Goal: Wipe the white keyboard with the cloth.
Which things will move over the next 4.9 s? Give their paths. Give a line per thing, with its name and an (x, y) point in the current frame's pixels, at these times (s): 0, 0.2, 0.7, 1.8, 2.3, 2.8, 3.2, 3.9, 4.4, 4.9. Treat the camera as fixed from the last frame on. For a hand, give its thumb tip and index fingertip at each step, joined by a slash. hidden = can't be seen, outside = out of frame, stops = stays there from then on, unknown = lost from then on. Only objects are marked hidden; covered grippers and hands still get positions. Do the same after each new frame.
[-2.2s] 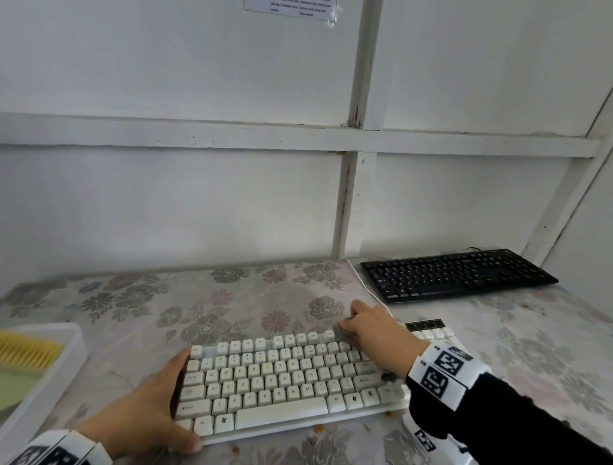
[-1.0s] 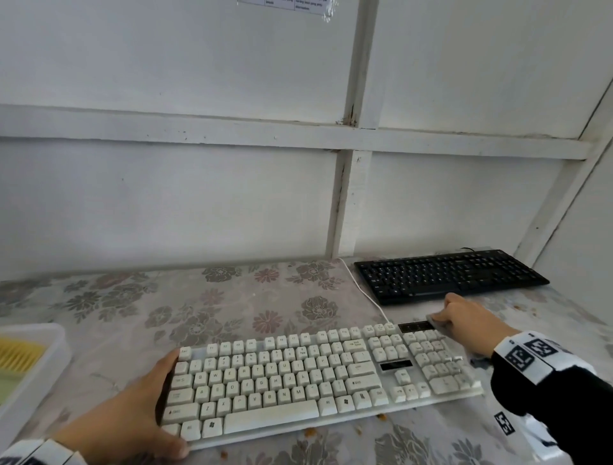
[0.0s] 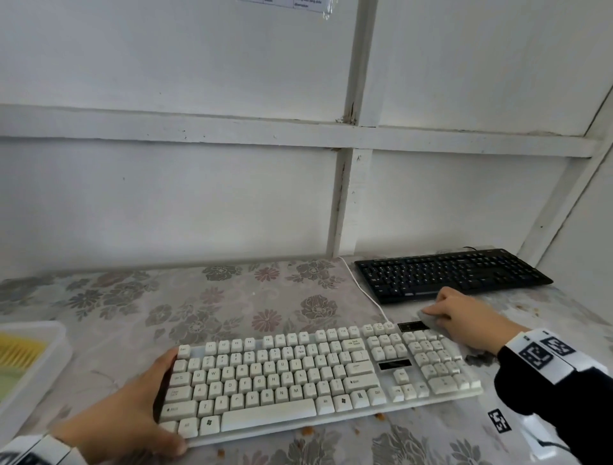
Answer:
grey cloth: (430, 320) (406, 335) (442, 325) (218, 361) (263, 357) (185, 375) (229, 367) (185, 375) (251, 363) (277, 356)
right hand: (426, 314)/(424, 318) (399, 326)/(399, 335) (442, 317)/(450, 333) (232, 356)/(226, 371) (262, 349)/(275, 370) (198, 362)/(185, 365) (225, 361)/(235, 376) (185, 364)/(172, 370) (249, 356)/(249, 366) (277, 348)/(273, 357)

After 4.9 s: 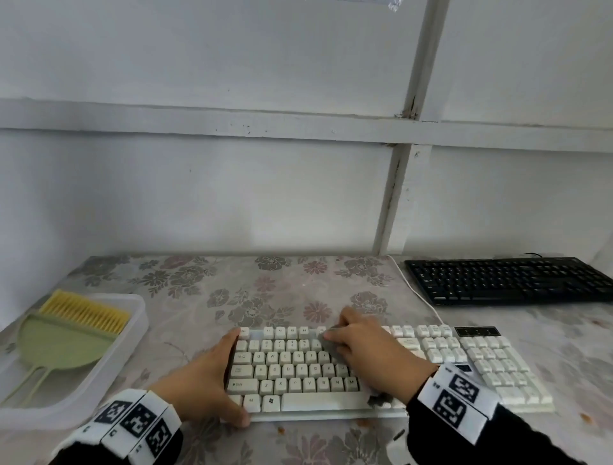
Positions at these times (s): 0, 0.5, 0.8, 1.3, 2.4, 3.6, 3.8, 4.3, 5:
grey cloth: (331, 346) (393, 348) (409, 340) (354, 347) (393, 348) (448, 349) (459, 347) (435, 348) (453, 349)
left hand: (256, 418)/(255, 325) (256, 422)/(250, 325) (255, 422)/(249, 325) (256, 424)/(243, 325) (257, 431)/(246, 325) (256, 426)/(249, 325) (257, 424)/(249, 325) (256, 423)/(252, 326) (255, 428)/(249, 327)
right hand: (333, 339)/(328, 347) (382, 337)/(377, 344) (400, 329)/(393, 338) (353, 342)/(352, 352) (384, 336)/(383, 345) (435, 340)/(428, 345) (443, 340)/(439, 346) (428, 338)/(417, 339) (441, 334)/(435, 341)

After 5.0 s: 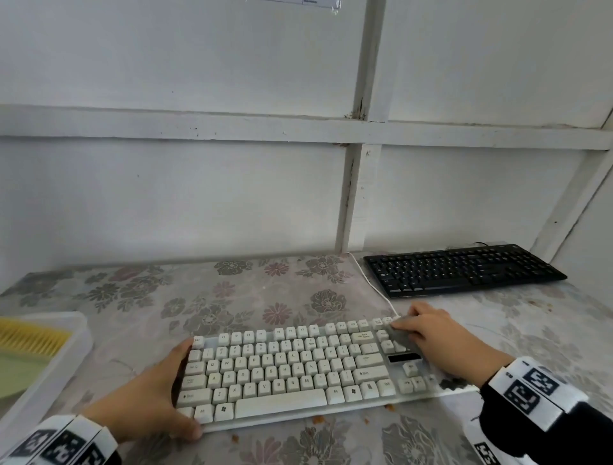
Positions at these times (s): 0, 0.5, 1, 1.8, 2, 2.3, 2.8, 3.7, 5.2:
grey cloth: (403, 338) (425, 338) (459, 328) (461, 326) (426, 331) (443, 330) (335, 335) (221, 369) (189, 378)
right hand: (391, 325)/(388, 333) (418, 326)/(406, 328) (447, 319)/(450, 330) (460, 319)/(459, 332) (422, 322)/(414, 327) (437, 321)/(434, 330) (322, 323)/(310, 323) (226, 365)/(222, 377) (184, 369)/(180, 374)

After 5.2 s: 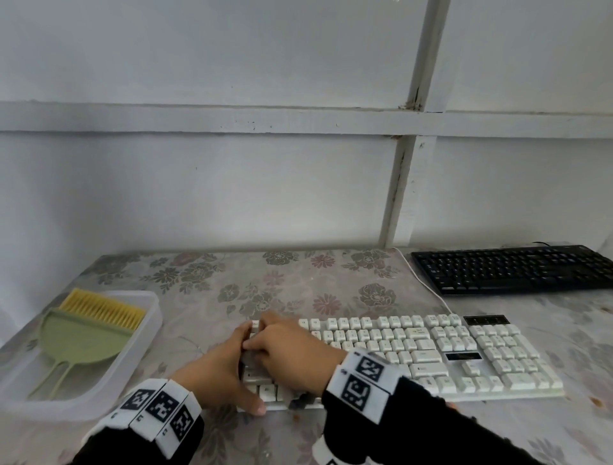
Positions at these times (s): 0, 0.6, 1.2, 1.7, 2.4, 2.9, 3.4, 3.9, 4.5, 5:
grey cloth: (253, 359) (322, 352) (355, 353) (422, 352) (377, 351) (439, 350) (380, 352) (460, 344) (462, 349) (488, 346)
right hand: (249, 349)/(244, 354) (320, 341)/(317, 347) (355, 345)/(341, 340) (417, 343)/(401, 335) (373, 340)/(365, 342) (425, 335)/(420, 338) (381, 343)/(375, 348) (458, 333)/(448, 339) (454, 340)/(443, 341) (479, 333)/(465, 336)

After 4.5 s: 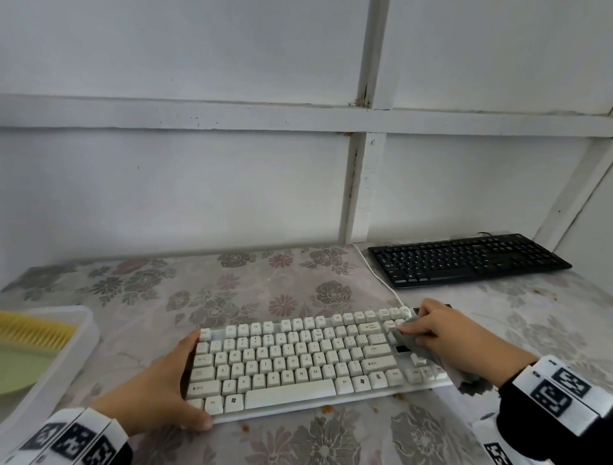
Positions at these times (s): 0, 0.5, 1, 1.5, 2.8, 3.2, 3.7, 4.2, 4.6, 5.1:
grey cloth: (410, 340) (434, 335) (436, 339) (447, 332) (442, 343) (480, 336) (445, 345) (476, 332) (259, 365) (218, 381)
right hand: (403, 333)/(393, 334) (426, 324)/(414, 327) (423, 326)/(412, 327) (441, 322)/(431, 322) (427, 330)/(417, 329) (469, 324)/(454, 318) (437, 330)/(420, 323) (464, 315)/(449, 304) (252, 350)/(238, 345) (210, 371)/(211, 380)

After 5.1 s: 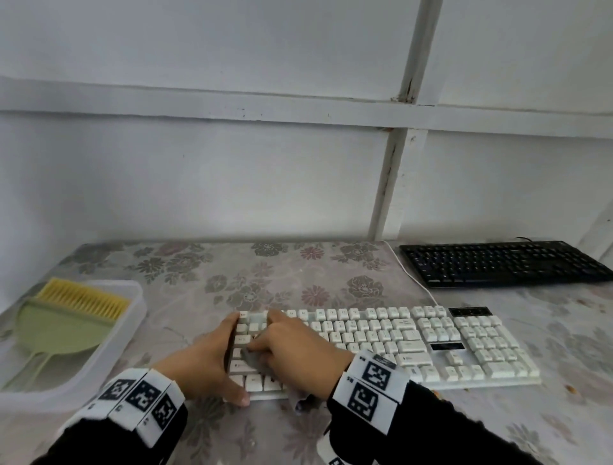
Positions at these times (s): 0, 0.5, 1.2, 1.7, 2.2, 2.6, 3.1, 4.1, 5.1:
grey cloth: (258, 361) (311, 359) (310, 360) (243, 363) (328, 357) (326, 359) (400, 360) (357, 358) (339, 357)
right hand: (252, 350)/(251, 359) (295, 341)/(294, 348) (297, 345)/(294, 349) (239, 351)/(234, 354) (314, 340)/(312, 343) (319, 344)/(312, 347) (389, 344)/(378, 340) (353, 345)/(337, 338) (338, 343)/(327, 343)

